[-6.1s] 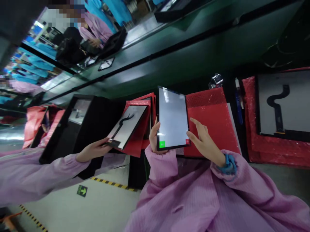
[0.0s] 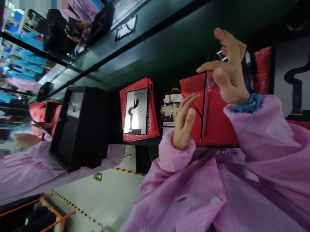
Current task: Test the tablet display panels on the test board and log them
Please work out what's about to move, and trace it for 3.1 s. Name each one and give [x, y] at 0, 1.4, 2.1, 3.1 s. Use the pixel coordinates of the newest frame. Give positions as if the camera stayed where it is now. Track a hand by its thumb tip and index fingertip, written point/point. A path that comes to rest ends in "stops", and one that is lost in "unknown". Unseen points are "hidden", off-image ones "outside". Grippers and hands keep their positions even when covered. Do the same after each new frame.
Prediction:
tablet display panel with black flex cable: [204, 108] hidden [212, 106] [210, 105]

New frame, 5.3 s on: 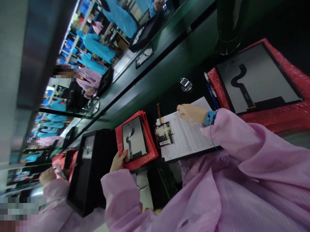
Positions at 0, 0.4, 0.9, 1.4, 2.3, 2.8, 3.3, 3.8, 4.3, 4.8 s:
tablet display panel with black flex cable: [257, 79] [257, 79] [257, 79] [247, 100] [190, 117] [190, 116] [187, 115] [182, 115] stops
red bubble wrap sheet: [259, 85] [259, 85] [259, 85] [247, 109] [194, 123] [192, 120] stops
orange ribbon cable of the test board: [159, 112] [159, 112] [159, 112] [159, 112] [159, 112] [158, 113] [155, 109] [157, 111] [166, 119] [169, 122]
right hand: [179, 115]/[178, 114] [222, 126]/[223, 119] [245, 119]/[240, 119] [236, 137]/[233, 135] [210, 125]/[207, 117] [185, 123]/[180, 106] [182, 121]/[173, 107] [173, 109]/[172, 119] [174, 121]/[177, 123] [174, 121]/[177, 123]

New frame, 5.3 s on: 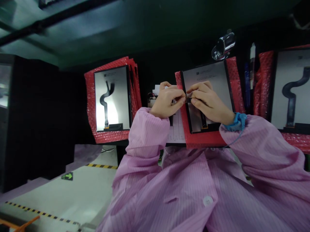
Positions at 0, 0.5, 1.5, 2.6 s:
orange ribbon cable of the test board: [181, 99] [182, 99] [177, 100] [171, 91]
left hand: [183, 98]/[181, 103] [184, 99]/[181, 104] [183, 95]/[179, 97] [199, 130]/[195, 116]
right hand: [191, 100]/[190, 105] [190, 99]/[190, 104] [188, 102]/[186, 102] [224, 119]/[233, 104]

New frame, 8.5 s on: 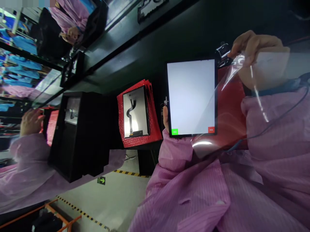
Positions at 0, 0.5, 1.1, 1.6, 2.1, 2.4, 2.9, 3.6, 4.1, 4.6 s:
tablet display panel with black flex cable: hidden hidden [208, 99] [209, 101] [214, 112] [242, 105] [220, 107] [219, 104] stops
orange ribbon cable of the test board: hidden hidden [176, 90] [176, 90] [176, 90] [176, 90] [176, 90] [185, 106] [186, 107] hidden
clear protective film: [237, 103] [194, 98] hidden hidden hidden hidden hidden hidden hidden hidden
right hand: [253, 55]/[252, 67] [213, 62]/[214, 49] [205, 80]/[195, 74] [244, 82]/[201, 73] [227, 82]/[209, 73] [256, 93]/[261, 78] [240, 91]/[240, 77] [190, 109]/[192, 111] [192, 108]/[193, 110] [191, 106]/[195, 109]

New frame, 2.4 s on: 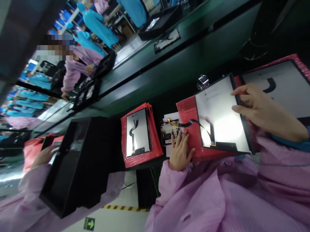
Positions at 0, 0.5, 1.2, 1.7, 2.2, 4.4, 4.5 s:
tablet display panel with black flex cable: [223, 116] [209, 119] [207, 117] [207, 117] [207, 117] [135, 131] [136, 131]
red bubble wrap sheet: [203, 130] [203, 130] [203, 130] [203, 130] [203, 130] [140, 135] [141, 135]
orange ribbon cable of the test board: [171, 123] [171, 123] [181, 121] [182, 122] hidden [170, 108] [170, 108]
left hand: [194, 148]/[189, 134] [192, 146]/[187, 132] [183, 121]/[182, 125] [183, 121]/[183, 126] [181, 118]/[180, 124] [126, 140]/[121, 143] [129, 141]/[124, 142]
right hand: [230, 107]/[230, 97] [220, 106]/[218, 96] [185, 123]/[187, 125] [187, 123]/[188, 124] [185, 120]/[189, 123] [200, 101]/[199, 103] [202, 97]/[198, 93]

